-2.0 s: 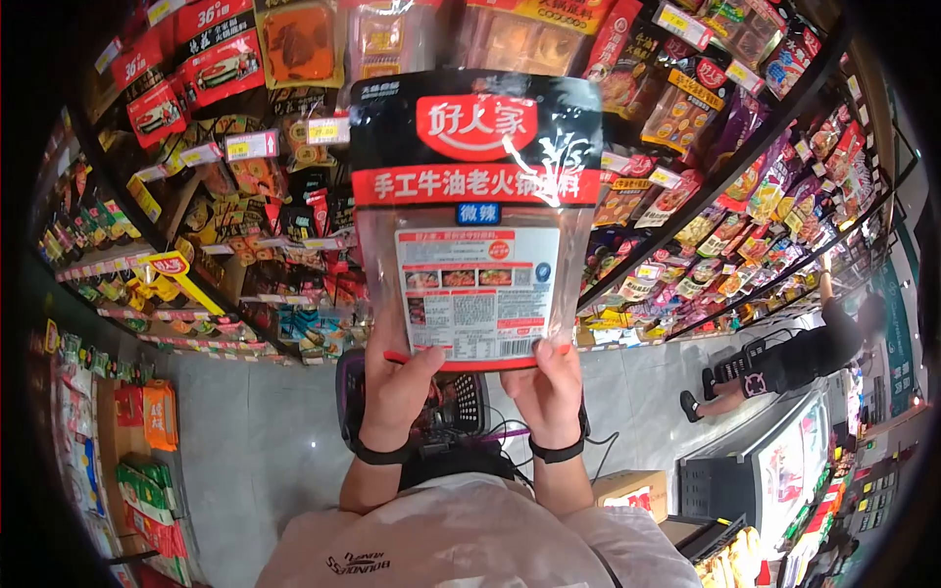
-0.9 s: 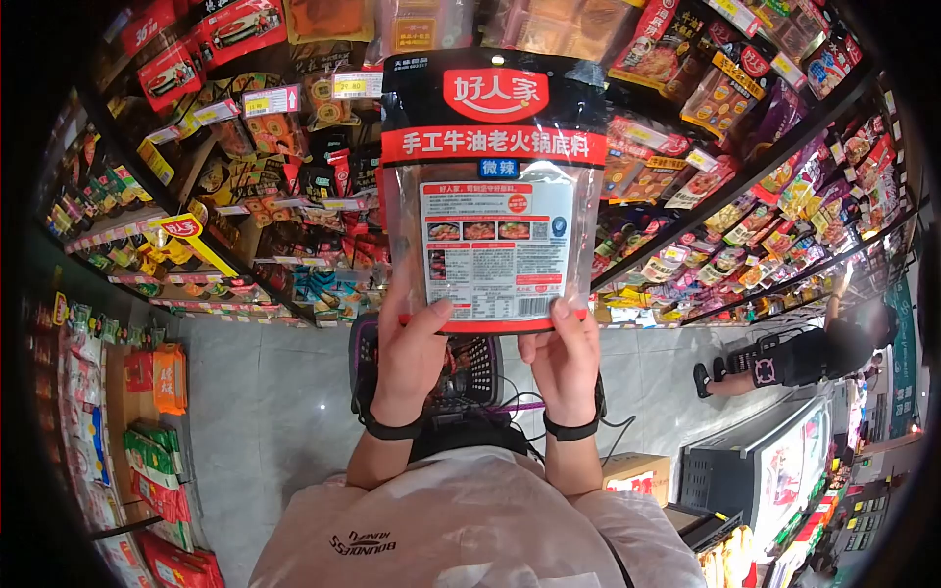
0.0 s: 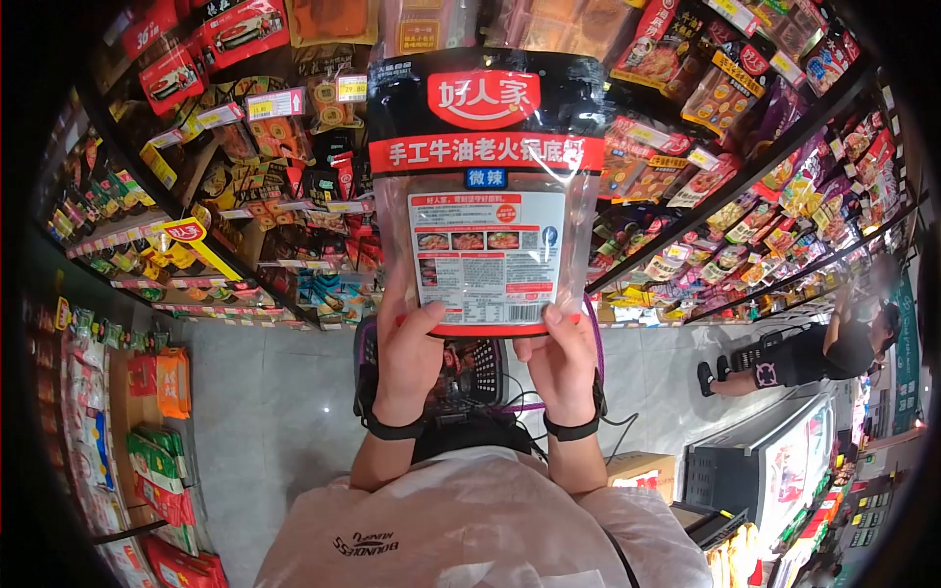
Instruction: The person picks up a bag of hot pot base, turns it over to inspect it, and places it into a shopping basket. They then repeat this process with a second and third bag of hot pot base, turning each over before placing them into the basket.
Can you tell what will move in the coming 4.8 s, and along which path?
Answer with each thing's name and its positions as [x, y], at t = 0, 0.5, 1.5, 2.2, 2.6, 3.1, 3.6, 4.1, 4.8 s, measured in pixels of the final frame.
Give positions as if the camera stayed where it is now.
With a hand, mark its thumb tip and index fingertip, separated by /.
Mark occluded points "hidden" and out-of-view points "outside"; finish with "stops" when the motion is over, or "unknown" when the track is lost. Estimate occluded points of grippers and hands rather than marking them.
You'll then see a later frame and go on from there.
black hot pot base bag with red stripe: [485, 197] [491, 224] [550, 319] [518, 326] [490, 321] [473, 330] [454, 334] [464, 340] [464, 340]
left hand: [439, 306]/[422, 236] [424, 327]/[413, 255] [446, 385]/[447, 321] [439, 393]/[446, 338] [440, 377]/[435, 339] [408, 390]/[406, 384] [404, 416]/[404, 413] [419, 395]/[419, 393] [441, 356]/[448, 358]
right hand: [556, 307]/[532, 291] [538, 319]/[532, 283] [574, 302]/[563, 292] [546, 311]/[540, 319] [524, 308]/[516, 313] [481, 325]/[481, 324] [458, 344]/[456, 345] [488, 348]/[481, 349] [540, 161]/[529, 164]

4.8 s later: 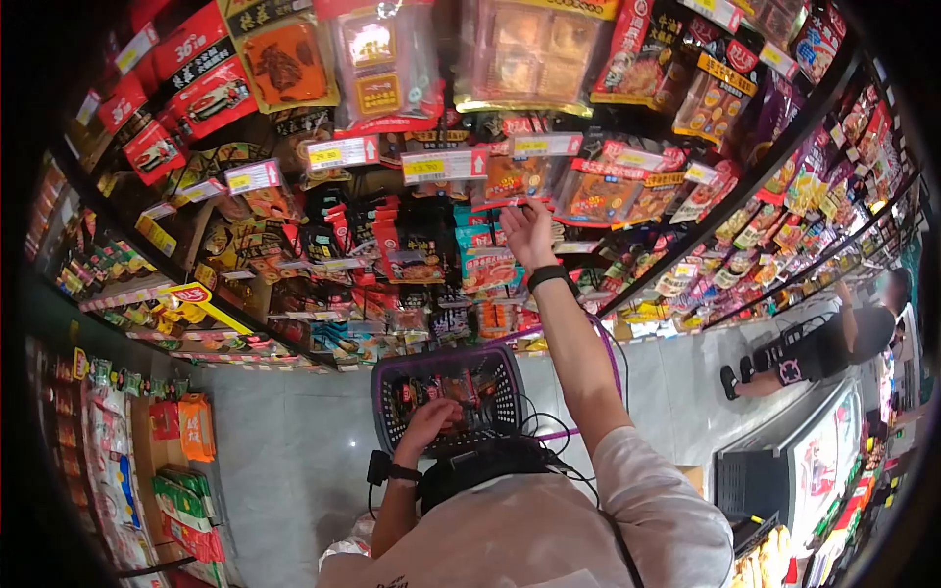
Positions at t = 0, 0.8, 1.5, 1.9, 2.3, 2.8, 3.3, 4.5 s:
black hot pot base bag with red stripe: [520, 169] [523, 195] [525, 306] [500, 351] [485, 357] [493, 408] [487, 404] [494, 344]
left hand: [450, 406]/[457, 406] [442, 411]/[451, 411] [462, 406]/[475, 401] [469, 365]/[468, 326] [420, 361]/[437, 342] [403, 396]/[418, 366] [401, 394]/[418, 362] [449, 418]/[428, 345]
right hand: [531, 199]/[521, 201] [526, 239]/[521, 228] [558, 350]/[548, 329] [512, 417]/[502, 397] [510, 448]/[518, 407] [562, 391]/[556, 350] [553, 372]/[547, 357] [554, 422]/[579, 334]

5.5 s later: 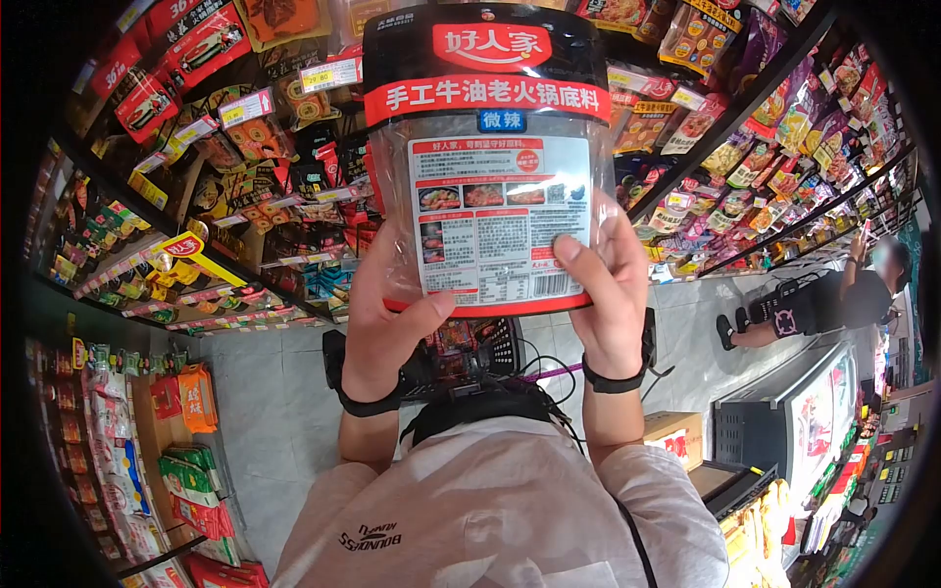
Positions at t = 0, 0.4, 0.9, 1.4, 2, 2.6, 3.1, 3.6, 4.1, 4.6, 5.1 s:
black hot pot base bag with red stripe: [493, 162] [486, 178] [481, 300] [466, 322] [468, 330] [457, 315] [457, 315] [457, 315] [457, 315] [457, 315] hidden
black hot pot base bag with yellow stripe: [429, 98] [429, 98] [429, 98] [429, 98] [429, 98] [429, 98] [429, 98] [417, 96] [424, 133] [430, 167] [422, 215]
left hand: [446, 295]/[427, 201] [431, 312]/[431, 234] [455, 327]/[459, 316] [448, 342]/[457, 348] [453, 336]/[458, 339] [429, 254]/[433, 251] [405, 100]/[395, 88] [398, 93]/[395, 87] [392, 121]/[392, 117] [396, 148]/[403, 141] [408, 187]/[432, 185]
right hand: [563, 246]/[575, 183] [540, 281]/[547, 224] [492, 311]/[488, 302] [473, 361]/[455, 337] [516, 364]/[513, 354] [510, 351]/[510, 344] [506, 337]/[502, 328] [499, 318]/[491, 309] [484, 309]/[474, 301] [484, 249]/[473, 250] [472, 252]/[459, 245]

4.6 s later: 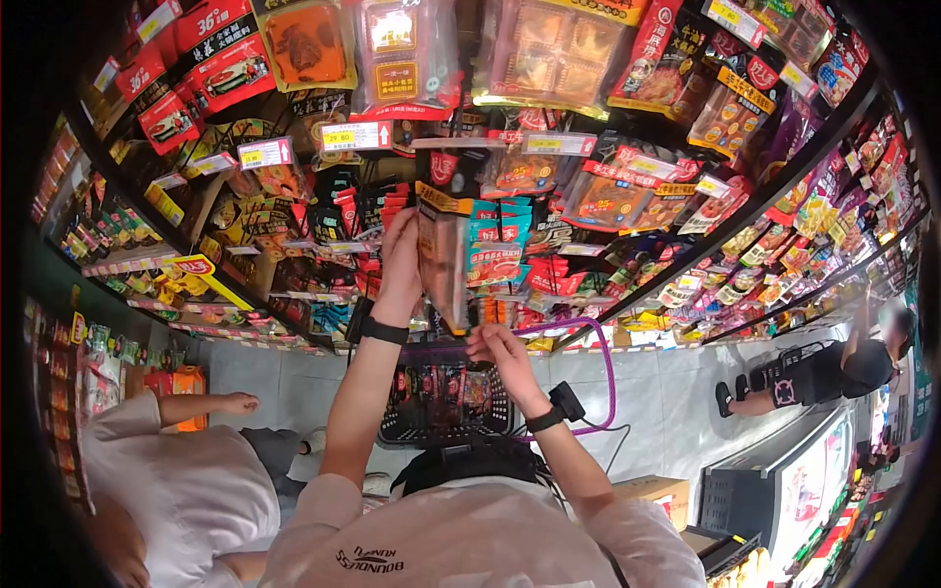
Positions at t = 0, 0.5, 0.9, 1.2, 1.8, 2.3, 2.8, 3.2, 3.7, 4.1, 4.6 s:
black hot pot base bag with yellow stripe: [444, 247] [431, 296] [423, 317] [427, 335] [429, 299] [446, 304] [436, 333] [426, 344] [428, 331] [410, 343] [459, 393]
left hand: [412, 221]/[420, 213] [420, 267]/[445, 265] [413, 301]/[447, 292] [403, 313]/[445, 312] [397, 350]/[404, 314] [398, 360]/[416, 325] [385, 389]/[405, 344] [377, 399]/[398, 355] [440, 408]/[411, 349] [396, 378]/[417, 345] [424, 422]/[443, 390]
right hand: [489, 333]/[478, 332] [476, 338]/[465, 328] [446, 381]/[439, 358] [445, 413]/[432, 381] [463, 399]/[455, 365] [475, 408]/[471, 353] [470, 431]/[466, 382] [463, 440]/[458, 393] [467, 403]/[477, 361] [454, 432]/[446, 402] [494, 373]/[487, 334]

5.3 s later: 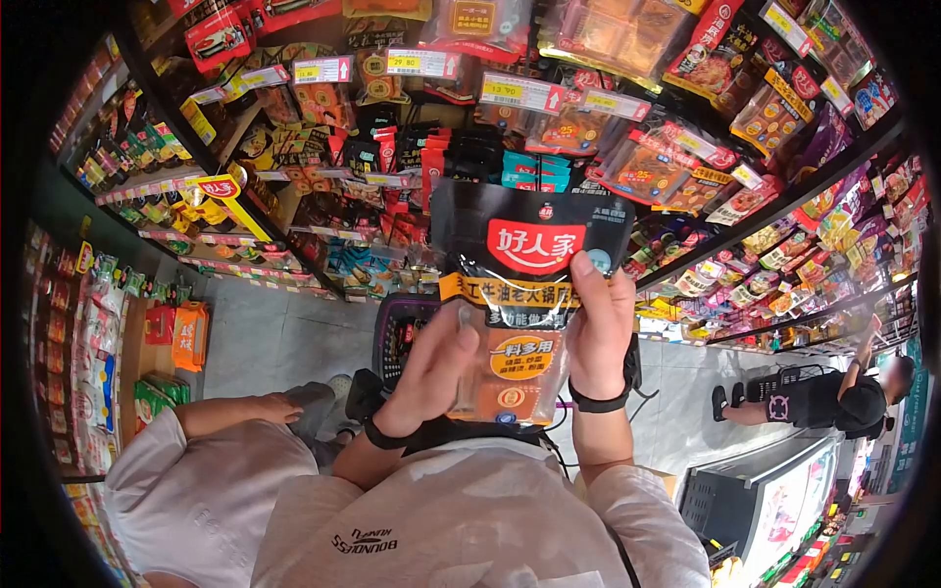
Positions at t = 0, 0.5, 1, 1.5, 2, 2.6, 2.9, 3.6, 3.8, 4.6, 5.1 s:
black hot pot base bag with yellow stripe: [522, 309] [514, 320] [518, 308] [536, 264] [451, 225] [464, 213] [470, 209] [467, 207] [434, 247] [485, 364] [479, 350]
left hand: [465, 332]/[485, 299] [426, 278]/[445, 268] [430, 280]/[442, 263] [541, 369]/[493, 262] [384, 300]/[412, 256] [391, 255]/[422, 233] [403, 243]/[439, 214] [400, 242]/[434, 213] [436, 284]/[444, 263] [416, 412]/[422, 415] [418, 419]/[424, 424]
right hand: [581, 263]/[568, 243] [574, 257]/[557, 234] [571, 238]/[555, 222] [577, 230]/[569, 206] [532, 313]/[549, 257] [515, 337]/[526, 268] [525, 330]/[539, 261] [511, 332]/[528, 269] [497, 325]/[503, 283] [490, 349]/[493, 354] [459, 343]/[459, 342]

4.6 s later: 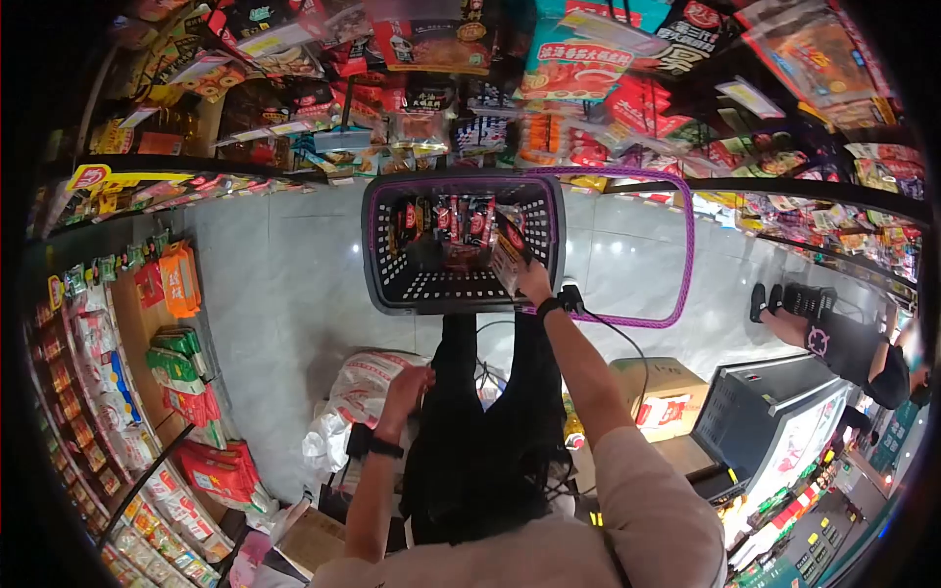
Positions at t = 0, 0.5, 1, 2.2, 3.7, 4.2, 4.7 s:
black hot pot base bag with yellow stripe: [510, 253] [501, 232] [501, 232] [501, 232] [501, 232] hidden hidden
black hot pot base bag with yellow stripe: hidden hidden outside outside [401, 63] [538, 478] [797, 523]
left hand: [420, 372]/[429, 371] [425, 374]/[434, 376] [423, 337]/[435, 336] [379, 330]/[401, 327] [277, 522]/[156, 431] unknown
right hand: [518, 256]/[521, 260] [473, 242]/[474, 239] [495, 183]/[482, 179] outside [473, 533]/[535, 155] outside unknown

